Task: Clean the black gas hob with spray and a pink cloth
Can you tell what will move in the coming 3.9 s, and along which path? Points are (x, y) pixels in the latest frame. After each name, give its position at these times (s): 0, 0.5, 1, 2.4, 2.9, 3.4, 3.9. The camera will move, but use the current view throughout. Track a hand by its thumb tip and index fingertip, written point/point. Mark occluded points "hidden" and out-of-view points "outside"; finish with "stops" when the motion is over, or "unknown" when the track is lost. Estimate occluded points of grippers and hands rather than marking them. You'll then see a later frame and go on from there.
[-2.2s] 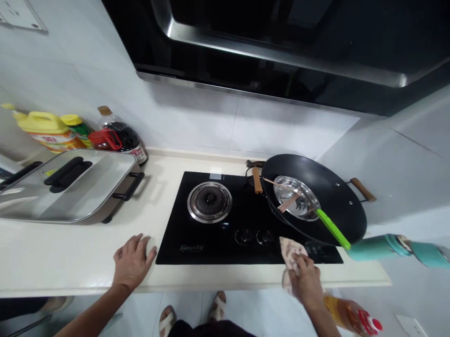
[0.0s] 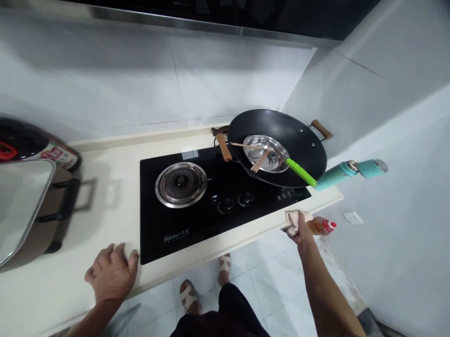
pink cloth: hidden hidden (179, 319) (174, 332) (177, 270) (170, 267) (174, 264)
left hand: (133, 251)/(124, 245) (135, 254)/(130, 245) (134, 257)/(133, 245) outside/(138, 328) (133, 287)/(147, 263) (173, 295)/(176, 270) unknown

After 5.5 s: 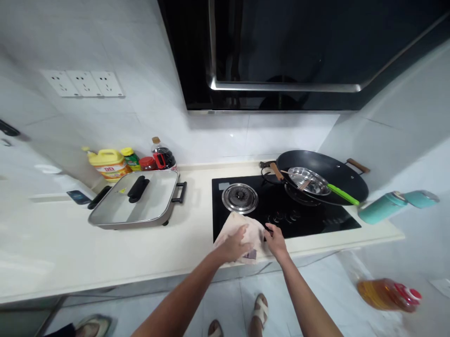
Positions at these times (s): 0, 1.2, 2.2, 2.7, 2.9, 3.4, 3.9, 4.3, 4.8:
pink cloth: (243, 238) (258, 228) (319, 231) (311, 225) (308, 224) (304, 216) (317, 238) (312, 223) (289, 206)
right hand: (263, 228)/(264, 225) (255, 222)/(260, 216) (320, 225)/(323, 221) (309, 221)/(307, 215) (303, 220)/(299, 214) (305, 209)/(300, 205) (315, 230)/(305, 221) (313, 224)/(312, 213) (288, 206)/(287, 202)

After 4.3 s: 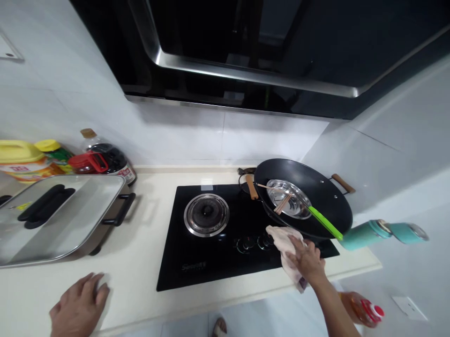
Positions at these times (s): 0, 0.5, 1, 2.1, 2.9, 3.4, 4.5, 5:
pink cloth: (288, 250) (264, 227) (248, 205) (246, 223) (247, 226) (245, 218) (228, 240) (256, 217)
right hand: (288, 251)/(289, 236) (263, 227)/(263, 220) (246, 207)/(253, 201) (245, 225)/(247, 220) (265, 247)/(262, 249) (254, 236)/(252, 224) (232, 247)/(223, 239) (267, 226)/(259, 217)

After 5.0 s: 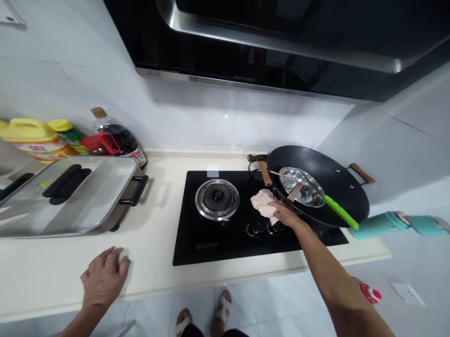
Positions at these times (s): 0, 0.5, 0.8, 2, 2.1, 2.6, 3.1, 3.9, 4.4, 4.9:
pink cloth: (265, 204) (286, 220) (289, 253) (266, 247) (267, 254) (240, 252) (239, 228) (266, 210) (264, 215) (268, 206)
right hand: (276, 213)/(268, 204) (292, 229)/(290, 219) (284, 256)/(289, 248) (257, 231)/(260, 218) (257, 246)/(263, 225) (227, 245)/(221, 233) (234, 216)/(236, 200) (267, 213)/(264, 205) (269, 229)/(261, 213) (278, 217)/(268, 209)

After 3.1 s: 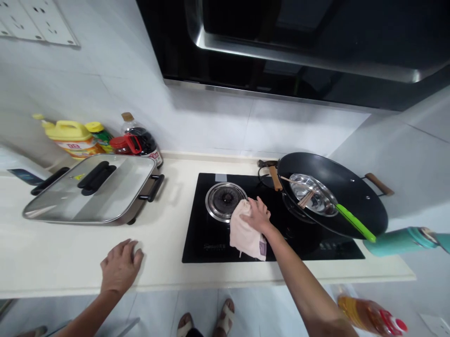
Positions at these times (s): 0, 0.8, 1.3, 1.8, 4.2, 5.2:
pink cloth: (247, 231) (275, 216) (273, 220) (276, 211) hidden (169, 279)
right hand: (242, 218)/(245, 203) (275, 219)/(273, 210) (278, 235)/(270, 217) (287, 224)/(277, 215) unknown

